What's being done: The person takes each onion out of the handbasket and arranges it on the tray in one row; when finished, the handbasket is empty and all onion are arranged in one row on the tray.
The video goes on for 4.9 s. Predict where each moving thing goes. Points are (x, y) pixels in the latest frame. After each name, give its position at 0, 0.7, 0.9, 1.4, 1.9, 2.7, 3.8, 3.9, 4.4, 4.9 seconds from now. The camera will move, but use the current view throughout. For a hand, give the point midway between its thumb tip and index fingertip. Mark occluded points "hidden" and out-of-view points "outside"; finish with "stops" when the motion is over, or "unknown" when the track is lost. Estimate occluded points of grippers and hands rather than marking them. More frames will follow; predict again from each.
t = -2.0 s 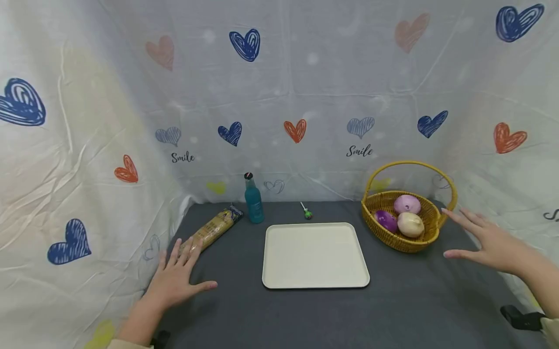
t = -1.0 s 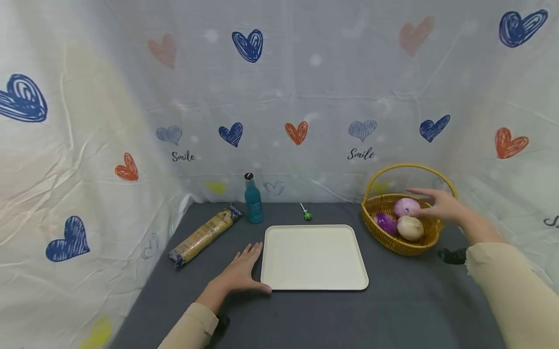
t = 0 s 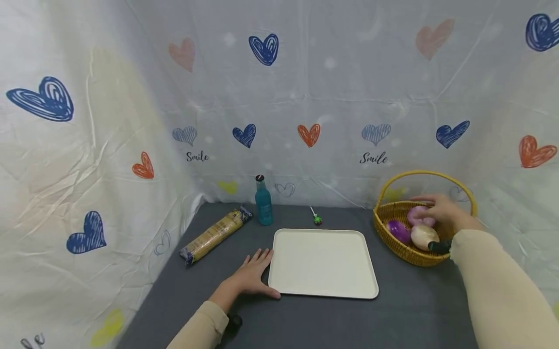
light purple onion: (420, 216) (420, 218) (417, 219) (416, 214) (415, 206) (404, 209) (370, 213) (366, 214) (349, 215) (334, 220)
right hand: (411, 208) (413, 215) (412, 216) (408, 212) (409, 202) (399, 205) (366, 211) (362, 213) (347, 215) (330, 219)

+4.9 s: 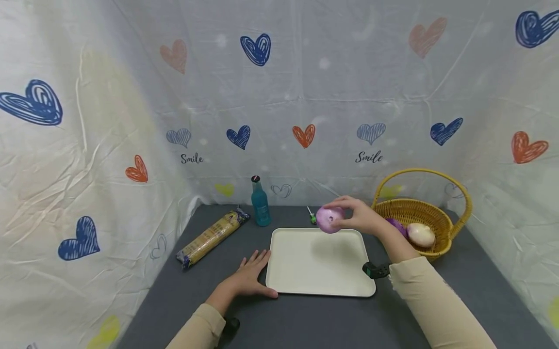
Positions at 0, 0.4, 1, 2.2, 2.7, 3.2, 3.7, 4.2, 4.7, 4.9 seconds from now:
light purple onion: (330, 219) (317, 224) (299, 233) (286, 249) stops
right hand: (326, 219) (313, 223) (294, 232) (283, 244) (284, 243) (288, 240) (295, 231) (311, 225) (327, 221) (334, 219)

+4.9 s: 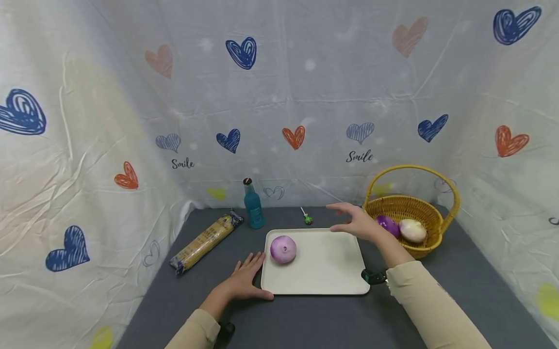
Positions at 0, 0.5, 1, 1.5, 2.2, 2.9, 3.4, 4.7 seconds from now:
white onion: (413, 231) (413, 231) (413, 231) (413, 231) (412, 232) (412, 227) (402, 218) (363, 218)
right hand: (326, 218) (348, 208) (375, 202) (389, 207) (399, 221) (402, 225) (391, 215) (354, 216)

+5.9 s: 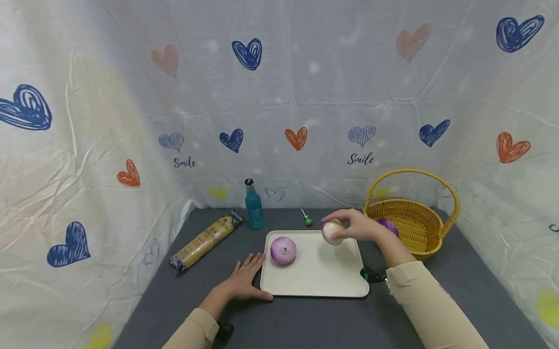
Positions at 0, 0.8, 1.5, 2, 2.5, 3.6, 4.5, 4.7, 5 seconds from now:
white onion: (334, 232) (320, 248) (316, 251) stops
right hand: (326, 231) (310, 247) (308, 248) (306, 246) (308, 242) (332, 227) (365, 214) (370, 212) (381, 210)

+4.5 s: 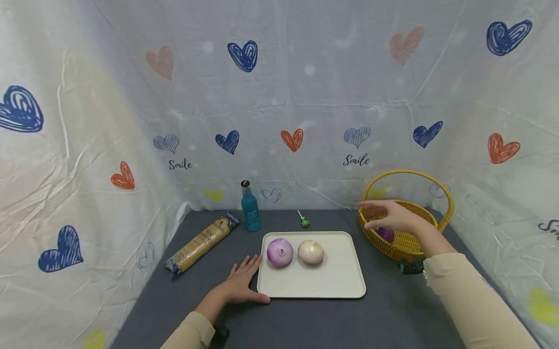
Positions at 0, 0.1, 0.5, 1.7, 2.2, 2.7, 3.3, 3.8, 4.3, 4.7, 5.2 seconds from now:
dark purple onion: (384, 233) (384, 233) (384, 233) (384, 229) (383, 229) (387, 226) (382, 220) (372, 221) (358, 225) (351, 233) (344, 243)
right hand: (361, 215) (367, 213) (377, 210) (379, 223) (376, 225) (379, 222) (376, 215) (368, 217) (355, 223) (346, 231) (338, 241)

